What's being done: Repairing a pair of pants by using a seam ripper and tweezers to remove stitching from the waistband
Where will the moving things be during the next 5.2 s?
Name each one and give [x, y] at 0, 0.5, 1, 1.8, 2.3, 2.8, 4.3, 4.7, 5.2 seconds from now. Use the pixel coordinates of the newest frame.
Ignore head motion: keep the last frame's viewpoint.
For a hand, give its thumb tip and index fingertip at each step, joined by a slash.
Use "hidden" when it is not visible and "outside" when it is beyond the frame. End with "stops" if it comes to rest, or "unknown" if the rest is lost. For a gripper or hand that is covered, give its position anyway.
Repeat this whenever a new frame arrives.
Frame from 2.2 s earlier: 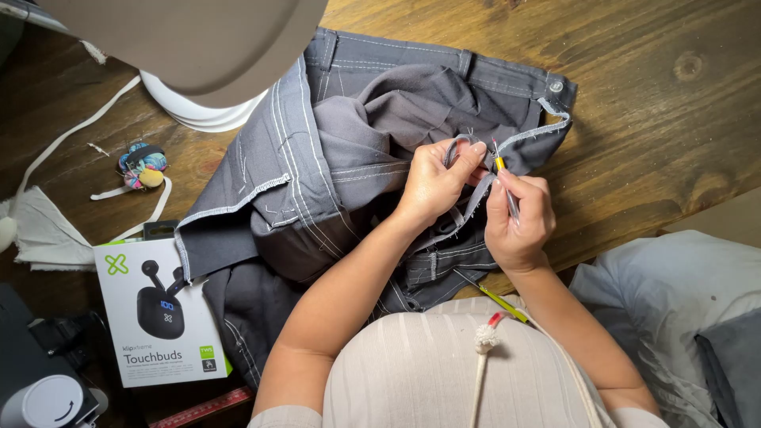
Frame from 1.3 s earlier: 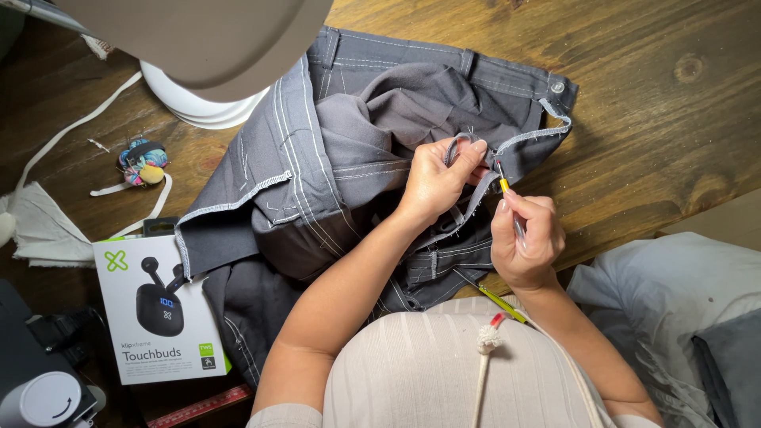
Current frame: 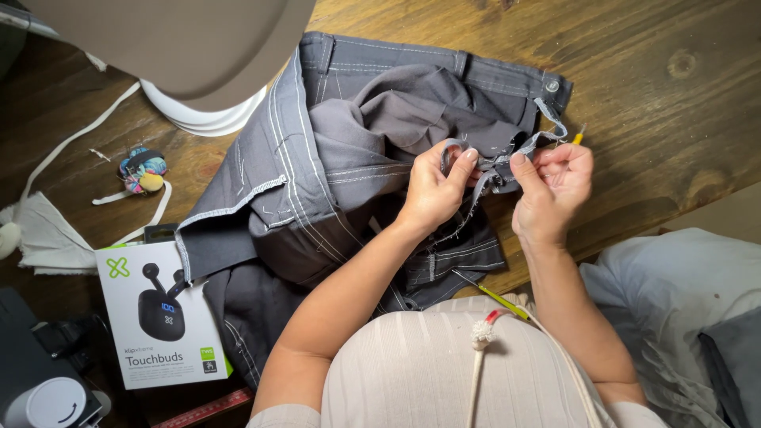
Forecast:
yellow seam ripper with clear cap: [573, 150] [579, 143] [578, 150] [598, 156] [536, 220] [526, 211] [555, 146] [550, 142] [557, 138]
left hand: [473, 152]/[476, 164] [497, 182]/[495, 171] [506, 183]/[477, 160] [496, 192]/[496, 190] [492, 175]/[492, 174] [489, 174]/[489, 176] [513, 199]/[512, 163] [483, 169]/[491, 176] [508, 196]/[468, 178]
right hand: [518, 149]/[550, 155] [518, 156]/[549, 151] [520, 163]/[548, 165] [533, 155]/[564, 165] [562, 227]/[556, 186] [528, 212]/[525, 197] [513, 158]/[550, 140] [521, 159]/[549, 138] [525, 152]/[556, 137]

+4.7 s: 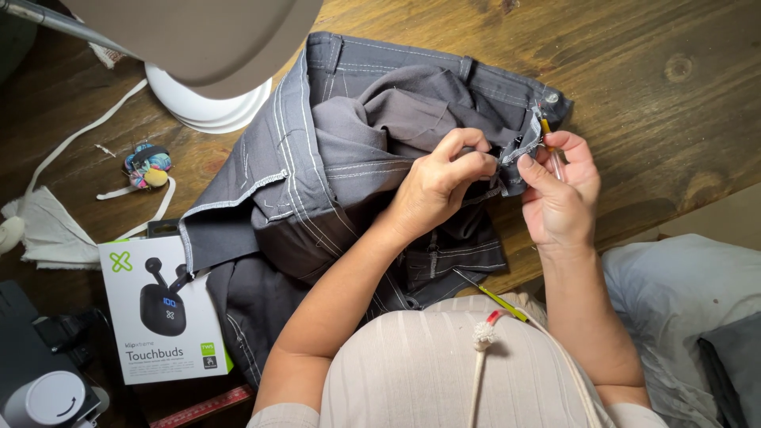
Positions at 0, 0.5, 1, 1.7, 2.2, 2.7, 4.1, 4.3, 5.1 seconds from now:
gray pants with white stitching: [372, 174] [370, 174] [374, 174] [377, 174] [377, 174] [376, 174] [356, 173] [350, 173] [347, 172]
yellow seam ripper with clear cap: [551, 141] [557, 138] [540, 138] [543, 145] [559, 153] [560, 154] [492, 112] [482, 112] [477, 106]
left hand: [484, 167]/[493, 174] [509, 193]/[470, 175] [503, 169]/[492, 157] [484, 154]/[485, 161] [486, 154]/[484, 162] [490, 160]/[493, 161] [452, 143]/[439, 155] [443, 141]/[426, 156] [437, 140]/[424, 154]
right hand: [521, 158]/[549, 138] [526, 151]/[556, 137] [513, 155]/[540, 140] [512, 150]/[540, 141] [517, 161]/[557, 147] [575, 131]/[542, 149] [501, 84]/[489, 91] [478, 96]/[480, 73] [469, 103]/[471, 97]

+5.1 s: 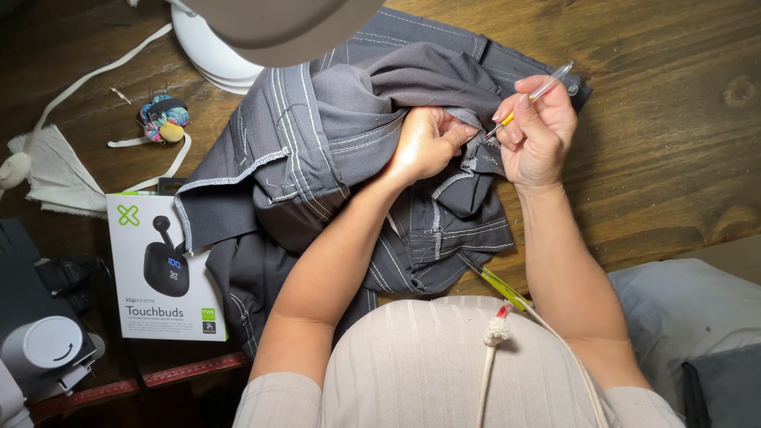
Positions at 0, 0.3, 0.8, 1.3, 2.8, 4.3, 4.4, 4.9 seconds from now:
yellow seam ripper with clear cap: [528, 101] [523, 102] [510, 109] [530, 100] [519, 104] [535, 89] [539, 89] [520, 97]
left hand: [473, 130]/[458, 143] [474, 129]/[466, 141] [474, 124]/[473, 132] [471, 120]/[467, 130] [469, 115]/[468, 129] [462, 112]/[457, 130] stops
right hand: [519, 96]/[523, 90] [515, 100]/[512, 79] [505, 107]/[497, 104] [527, 93]/[522, 90] [508, 107]/[505, 101] [518, 102]/[516, 80] [521, 103]/[521, 81] [503, 114]/[497, 92]

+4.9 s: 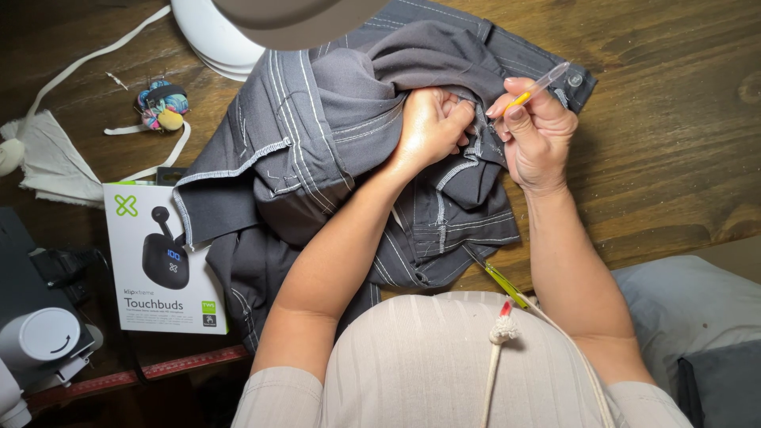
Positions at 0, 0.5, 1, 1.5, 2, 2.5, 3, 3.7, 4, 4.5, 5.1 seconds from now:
gray pants with white stitching: [375, 140] [375, 141] [373, 140] [373, 142] [377, 140] [375, 138] [377, 139] [379, 142] [383, 143] [393, 147] [394, 149]
yellow seam ripper with clear cap: [531, 92] [534, 93] [521, 99] [532, 93] [524, 127] [542, 173] [496, 198] [547, 176] [557, 157] [589, 163] [524, 197]
left hand: [468, 108]/[469, 122] [470, 105]/[470, 122] [470, 103]/[471, 117] [470, 107]/[475, 121] [481, 134]/[479, 118] [490, 158]/[471, 139] [481, 167]/[475, 137] [494, 162]/[485, 152] [492, 155]/[498, 152] [506, 158]/[508, 161] [506, 155]/[514, 152]
right hand: [513, 109]/[507, 86] [515, 110]/[509, 88] [505, 114]/[499, 94] [512, 102]/[506, 91] [499, 135]/[502, 123] [515, 162]/[512, 156] [484, 199]/[485, 189] [520, 159]/[538, 143] [519, 144]/[525, 135] [575, 155]/[581, 131] [527, 192]/[520, 179]

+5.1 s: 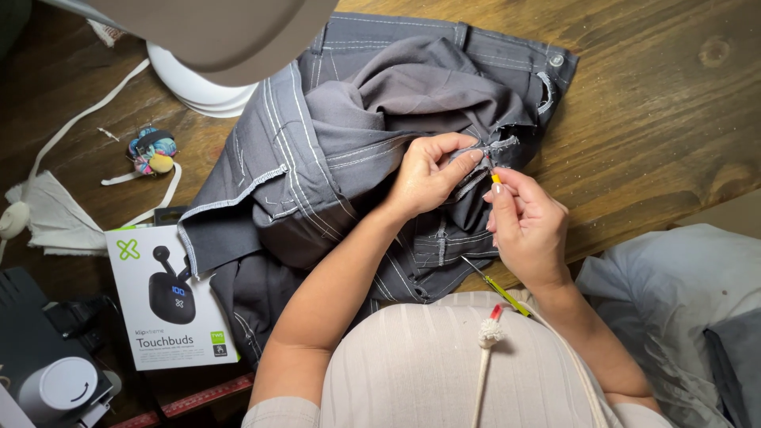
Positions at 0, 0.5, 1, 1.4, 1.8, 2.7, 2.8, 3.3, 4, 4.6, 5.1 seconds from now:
yellow seam ripper with clear cap: [501, 190] [503, 189] [502, 186] [498, 183] [497, 184] [496, 183] [496, 182] [496, 178] [495, 168] stops
left hand: [479, 153]/[486, 149] [479, 153]/[486, 151] [480, 154]/[487, 150] [481, 153]/[487, 147] [481, 152]/[484, 149] [481, 151]/[484, 147] [481, 151]/[484, 146] [481, 145]/[485, 141] [470, 132]/[473, 135] stops
right hand: [503, 186]/[494, 173] [505, 185]/[496, 174] [505, 183]/[497, 173] [499, 180]/[498, 168] [495, 181]/[495, 168] [496, 181]/[494, 170] [496, 181]/[494, 170] [499, 174]/[494, 164] [498, 165]/[493, 153] stops

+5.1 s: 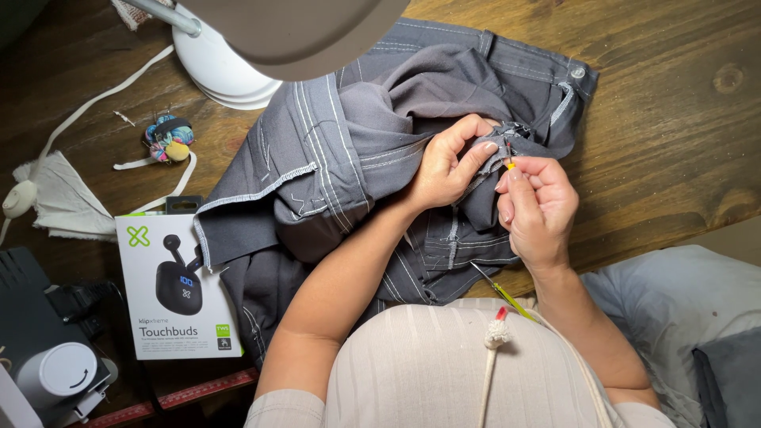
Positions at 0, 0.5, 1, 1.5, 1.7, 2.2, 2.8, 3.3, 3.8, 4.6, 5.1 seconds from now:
yellow seam ripper with clear cap: [512, 176] [512, 176] [510, 172] [545, 162] [538, 160] [540, 148] [545, 151] [538, 159] [539, 140] [562, 130] [581, 184]
left hand: [494, 142]/[496, 145] [494, 143]/[496, 144] [495, 144]/[495, 147] [495, 143]/[497, 148] [496, 149]/[498, 143] [513, 168]/[488, 155] [494, 153]/[489, 141] [505, 172]/[490, 156] [491, 165]/[492, 171] [490, 159]/[492, 162] [496, 158]/[496, 155]
right hand: [516, 171]/[512, 161] [515, 172]/[510, 162] [513, 168]/[511, 159] [530, 155]/[542, 139] [514, 150]/[522, 143] [512, 147]/[511, 140] [516, 151]/[518, 152] [510, 153]/[512, 149] [504, 140]/[505, 141] [529, 118]/[529, 119] [575, 173]/[582, 161]

